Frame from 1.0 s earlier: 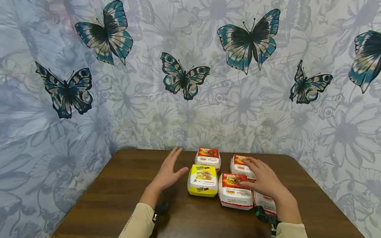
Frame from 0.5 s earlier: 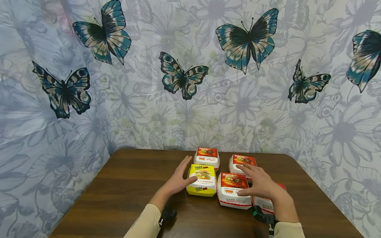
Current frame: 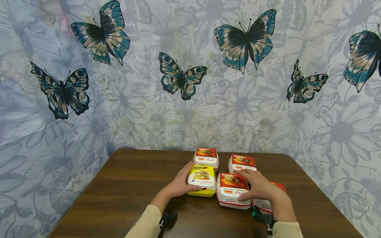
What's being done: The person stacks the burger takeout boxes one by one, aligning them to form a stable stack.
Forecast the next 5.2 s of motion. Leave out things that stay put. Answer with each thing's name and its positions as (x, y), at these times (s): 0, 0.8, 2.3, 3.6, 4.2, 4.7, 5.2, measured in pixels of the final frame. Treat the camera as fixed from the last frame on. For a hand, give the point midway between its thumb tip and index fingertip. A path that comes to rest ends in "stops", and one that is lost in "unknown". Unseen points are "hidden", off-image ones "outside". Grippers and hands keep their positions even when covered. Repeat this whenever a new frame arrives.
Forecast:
yellow burger box: (202, 180) (200, 184) (201, 189) (202, 199) stops
red and white burger box: (233, 190) hidden (229, 175) (206, 178) (202, 178) stops
left hand: (197, 175) (193, 179) (192, 185) (194, 189) (193, 189) (189, 181) (188, 170)

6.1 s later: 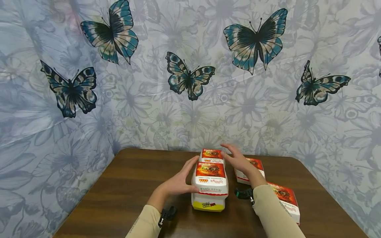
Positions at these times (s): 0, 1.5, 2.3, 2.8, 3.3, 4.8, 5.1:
red and white burger box: (212, 157) (213, 158) (215, 154) (225, 145) (230, 142) (217, 162) (215, 163)
right hand: (221, 149) (218, 165) (222, 159) (231, 149) (240, 147) (229, 162) (227, 163)

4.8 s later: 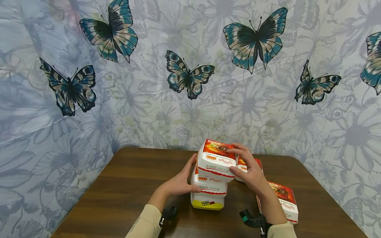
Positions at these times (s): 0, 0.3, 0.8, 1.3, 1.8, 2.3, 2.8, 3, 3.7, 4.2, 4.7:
red and white burger box: (217, 160) (215, 162) (213, 164) stops
left hand: (199, 170) (199, 170) (199, 170) (200, 170) (199, 171) (199, 170) (196, 166) (193, 164) (194, 160) stops
right hand: (229, 160) (227, 161) (224, 163) (222, 162) (222, 161) (223, 160) (225, 159) (229, 156) (242, 152) (253, 149) (253, 159)

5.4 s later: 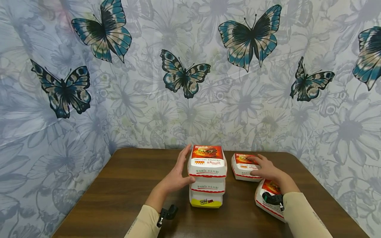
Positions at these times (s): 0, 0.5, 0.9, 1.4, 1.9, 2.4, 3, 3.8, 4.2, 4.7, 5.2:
red and white burger box: (246, 167) (247, 167) (245, 168) (246, 169) (246, 161) (244, 151) (244, 139) (225, 137) (213, 142) (211, 144) (210, 146)
right hand: (250, 167) (251, 169) (250, 170) (250, 168) (251, 161) (252, 153) (253, 140) (238, 136) (224, 140) (219, 143) (218, 143)

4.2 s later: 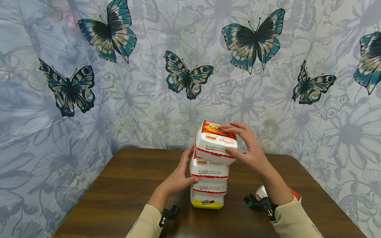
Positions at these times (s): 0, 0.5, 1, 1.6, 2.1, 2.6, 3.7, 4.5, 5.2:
red and white burger box: (216, 142) (214, 145) (213, 147) stops
left hand: (196, 161) (197, 162) (197, 162) (198, 162) (198, 162) (197, 161) (196, 160) (194, 158) (191, 151)
right hand: (227, 141) (222, 143) (221, 144) (220, 144) (220, 144) (229, 145) (277, 180) (286, 199) (286, 202)

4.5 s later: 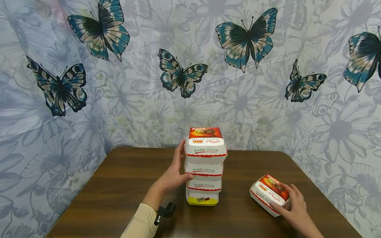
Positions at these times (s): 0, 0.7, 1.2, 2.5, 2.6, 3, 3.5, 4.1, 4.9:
red and white burger box: (271, 195) (271, 196) (271, 194) (265, 152) (263, 148) (256, 137) (247, 127) (213, 123) (205, 128)
left hand: (189, 157) (185, 150) stops
right hand: (279, 194) (279, 198) (281, 198) (281, 155) (279, 151) (273, 138) (263, 125) (228, 119) (220, 121)

